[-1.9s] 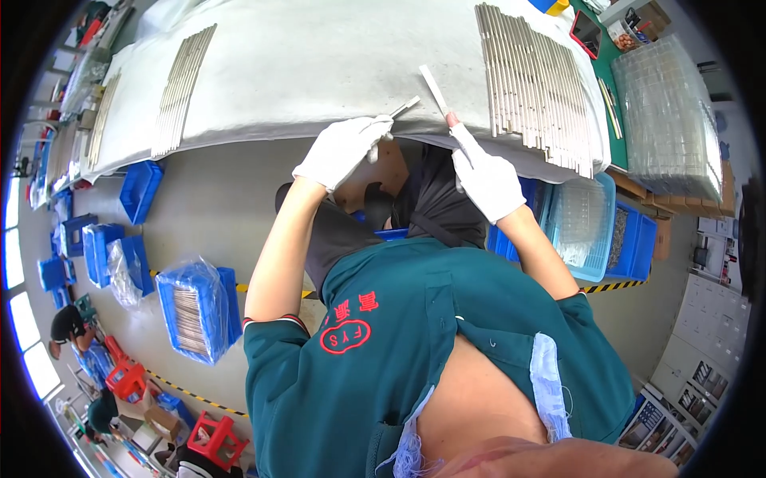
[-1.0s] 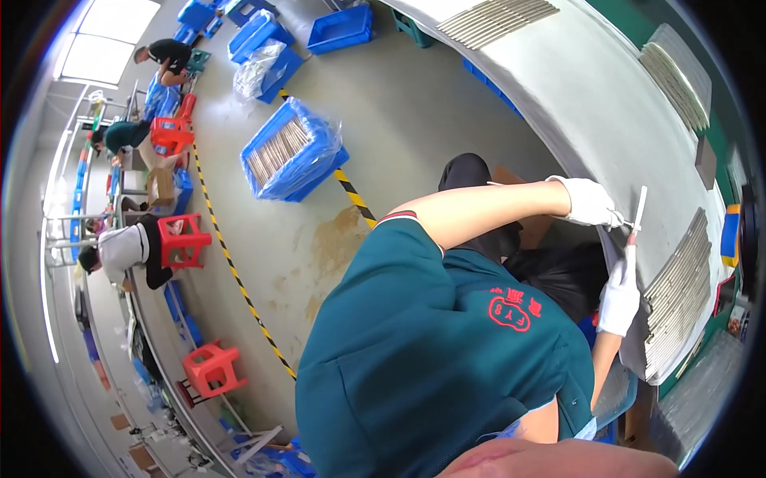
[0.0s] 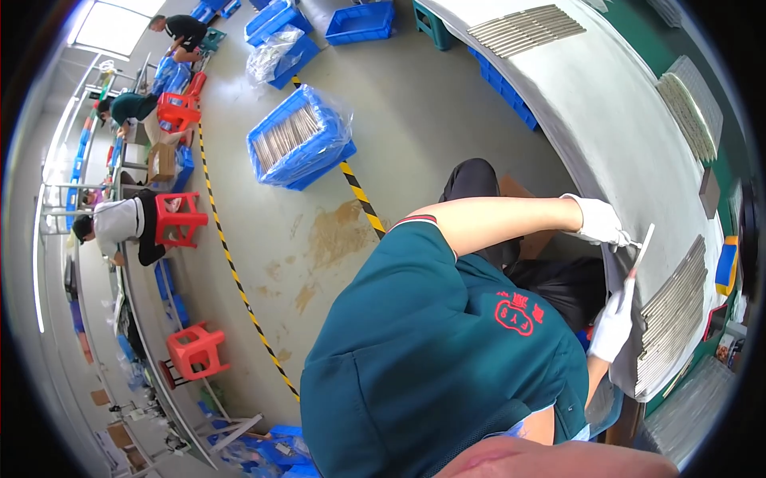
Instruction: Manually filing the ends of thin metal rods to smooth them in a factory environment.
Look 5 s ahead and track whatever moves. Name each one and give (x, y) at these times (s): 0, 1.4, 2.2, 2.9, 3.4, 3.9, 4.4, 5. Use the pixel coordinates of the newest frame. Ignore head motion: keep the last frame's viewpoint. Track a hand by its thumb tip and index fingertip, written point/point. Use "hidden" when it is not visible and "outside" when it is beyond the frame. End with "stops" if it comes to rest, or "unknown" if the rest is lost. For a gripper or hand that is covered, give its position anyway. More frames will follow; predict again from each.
flat metal hand file: (640, 255) (648, 265) (625, 264) (636, 247) (623, 248) (636, 241) (624, 247) (645, 275)
thin metal rod: (596, 231) (605, 237) (586, 220) (591, 232) (577, 262) (582, 261) (576, 263) (590, 289)
left hand: (621, 247)/(610, 251) (627, 250)/(615, 255) (607, 232)/(591, 239) (587, 241)/(596, 240) (602, 252)/(603, 259) (604, 254)/(604, 258) (603, 253)/(603, 261) (594, 302)/(596, 298)
right hand: (621, 287)/(637, 265) (625, 294)/(641, 277) (599, 308)/(620, 282) (601, 288)/(623, 265) (589, 293)/(618, 265) (604, 281)/(633, 256) (593, 292)/(619, 261) (612, 306)/(616, 282)

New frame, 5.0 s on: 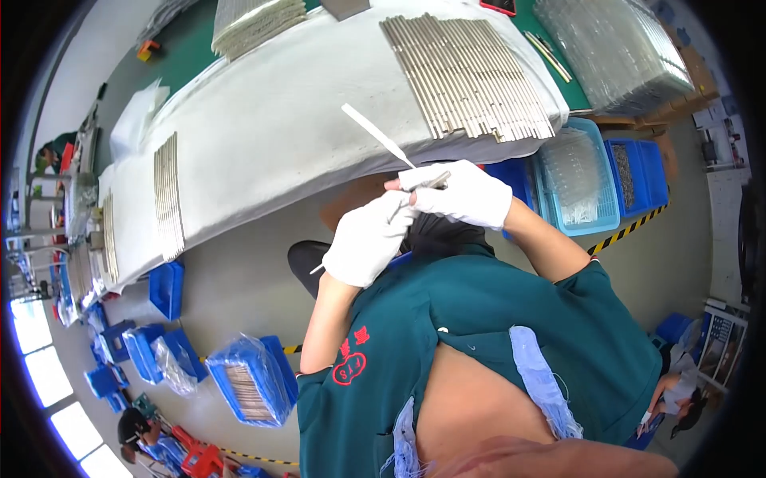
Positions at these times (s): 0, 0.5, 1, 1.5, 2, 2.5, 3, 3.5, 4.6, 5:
flat metal hand file: (385, 141) (464, 94) (492, 77) (494, 73) (502, 67) (511, 64) (511, 63) (408, 106) (370, 126) (384, 136)
thin metal rod: (389, 217) (416, 116) hidden hidden hidden hidden hidden hidden hidden hidden
thin metal rod: hidden hidden hidden hidden hidden hidden hidden hidden (231, 143) (312, 194)
left hand: (408, 208)/(408, 200) (352, 193)/(333, 160) (318, 375)/(320, 364) (335, 373)/(336, 358) (329, 346)/(328, 334) (320, 337)/(318, 329) (311, 334)/(307, 328) (302, 330)/(292, 330) (230, 138)/(232, 139) (318, 186)/(321, 184)
right hand: (409, 197)/(389, 180) (503, 115)/(479, 117) (510, 115)/(503, 95) (497, 134)/(502, 101) (507, 127)/(507, 97) (512, 120)/(511, 92) (513, 119)/(512, 92) (450, 162)/(421, 129) (404, 174)/(381, 148) (424, 181)/(402, 152)

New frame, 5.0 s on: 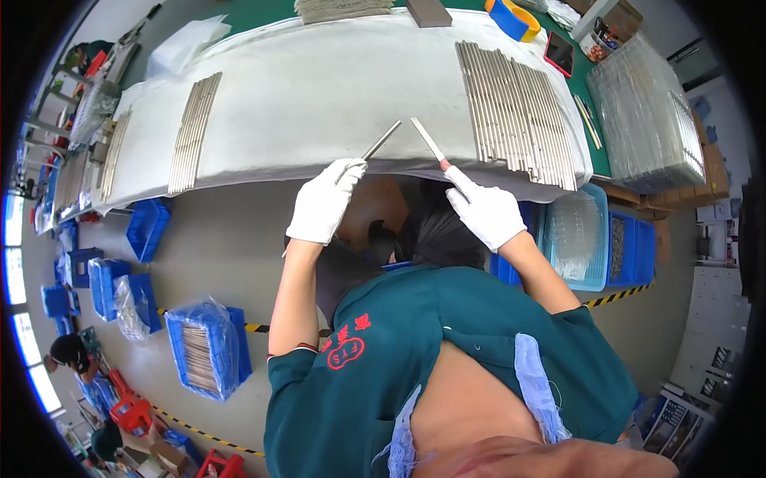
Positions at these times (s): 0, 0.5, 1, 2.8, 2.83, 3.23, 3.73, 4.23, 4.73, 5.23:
flat metal hand file: (432, 145) (421, 156) (405, 146) (414, 156) (420, 164) (424, 161) (414, 151) (417, 147) (419, 160) (426, 142)
thin metal rod: (348, 174) (357, 181) (353, 187) (348, 187) (349, 188) (354, 184) (363, 176) (361, 181) (366, 186) (391, 197)
left hand: (359, 169)/(359, 168) (371, 166)/(375, 185) (381, 178)/(381, 172) (376, 174)/(378, 168) (377, 173)/(378, 168) (380, 173)/(379, 170) (378, 177)/(381, 173) (378, 178)/(382, 175) (382, 180)/(386, 176) (400, 173)/(409, 169)
right hand: (455, 197)/(444, 164) (451, 200)/(432, 173) (444, 197)/(421, 169) (454, 200)/(426, 175) (458, 201)/(431, 177) (459, 211)/(445, 191) (454, 200)/(435, 178) (452, 199)/(436, 177) (450, 203)/(432, 175) (448, 203)/(443, 189)

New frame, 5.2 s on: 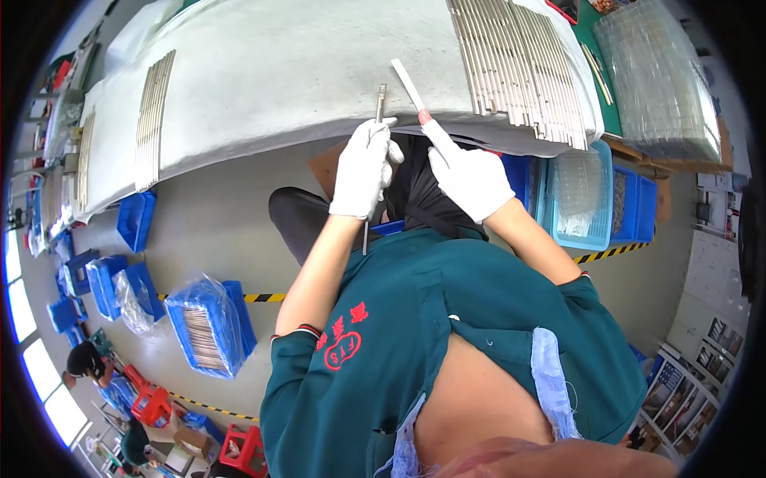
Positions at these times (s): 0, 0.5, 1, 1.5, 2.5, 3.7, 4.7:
flat metal hand file: (412, 92) (381, 87) (397, 99) (405, 80) (580, 69) (410, 69) (405, 113)
thin metal rod: (375, 158) (383, 167) (392, 168) (395, 161) (549, 63) hidden hidden
thin metal rod: hidden hidden hidden hidden hidden (266, 73) (327, 151)
left hand: (383, 130)/(394, 124) (392, 142)/(394, 129) (396, 134)/(402, 127) (397, 133)/(407, 127) (275, 88)/(250, 62) (268, 74)/(264, 68) (349, 130)/(351, 130)
right hand: (441, 160)/(434, 144) (419, 154)/(398, 111) (427, 156)/(407, 113) (430, 144)/(414, 106) (612, 101)/(589, 87) (445, 134)/(434, 86) (450, 164)/(427, 134)

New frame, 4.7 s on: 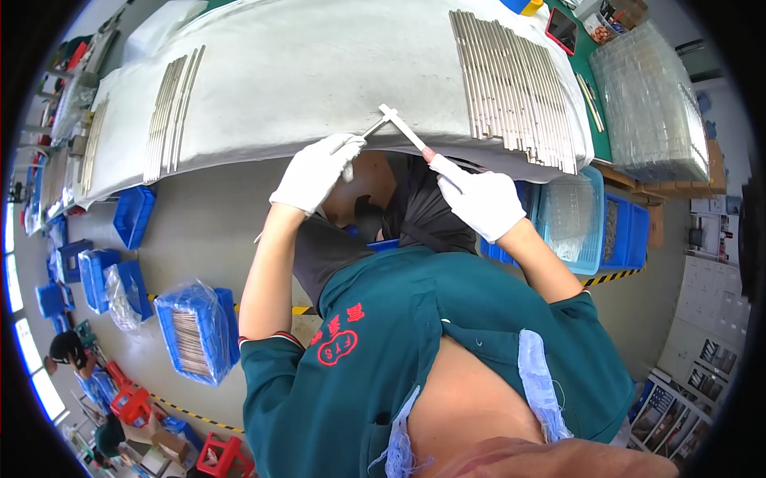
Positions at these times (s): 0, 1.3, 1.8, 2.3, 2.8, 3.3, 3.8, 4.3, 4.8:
flat metal hand file: (409, 134) (410, 141) (386, 112) (418, 108) (420, 152) (395, 137) (361, 195) (383, 172) (365, 170)
thin metal rod: (333, 164) (332, 162) (326, 159) (290, 189) (301, 275) (298, 256) stops
left hand: (356, 145)/(357, 146) (357, 155)/(354, 142) (357, 151)/(356, 138) (288, 162)/(303, 154) (293, 256)/(303, 259) (302, 239)/(298, 240) (318, 241)/(316, 234) (313, 236)/(309, 232) (303, 234)/(317, 238)
right hand: (448, 184)/(429, 155) (446, 187)/(426, 159) (432, 161)/(407, 133) (437, 173)/(425, 149) (422, 205)/(428, 167) (397, 179)/(385, 193) (386, 216)/(375, 215) (404, 203)/(389, 202) (391, 200)/(379, 202)

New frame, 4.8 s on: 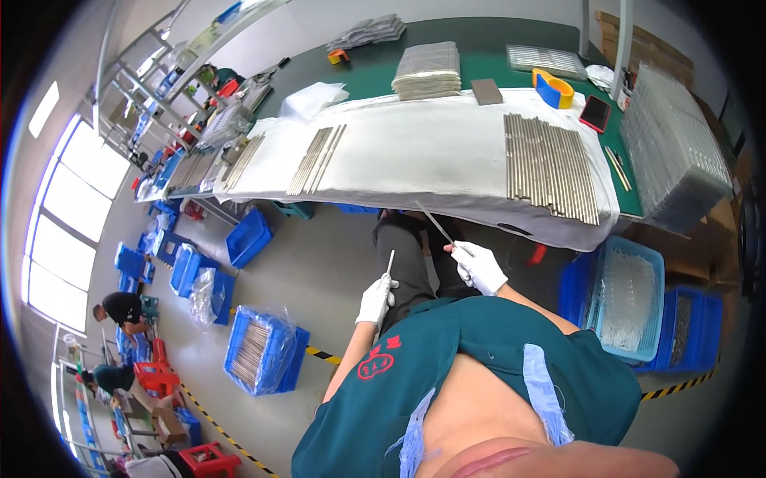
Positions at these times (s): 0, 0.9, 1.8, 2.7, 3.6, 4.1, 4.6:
flat metal hand file: (437, 226) (420, 248) (413, 227) (470, 203) (460, 210) (445, 194) (459, 211)
thin metal rod: (383, 293) (419, 268) (412, 271) (420, 230) stops
left hand: (387, 275)/(397, 285) (430, 260)/(428, 262) (426, 258)/(425, 262) (426, 219)/(436, 227) (425, 219)/(428, 217) stops
right hand: (453, 250)/(445, 253) (440, 266)/(438, 274) (430, 239)/(425, 252) (487, 239)/(478, 210) (486, 243)/(468, 216) (479, 235)/(458, 208) (484, 242)/(465, 214)

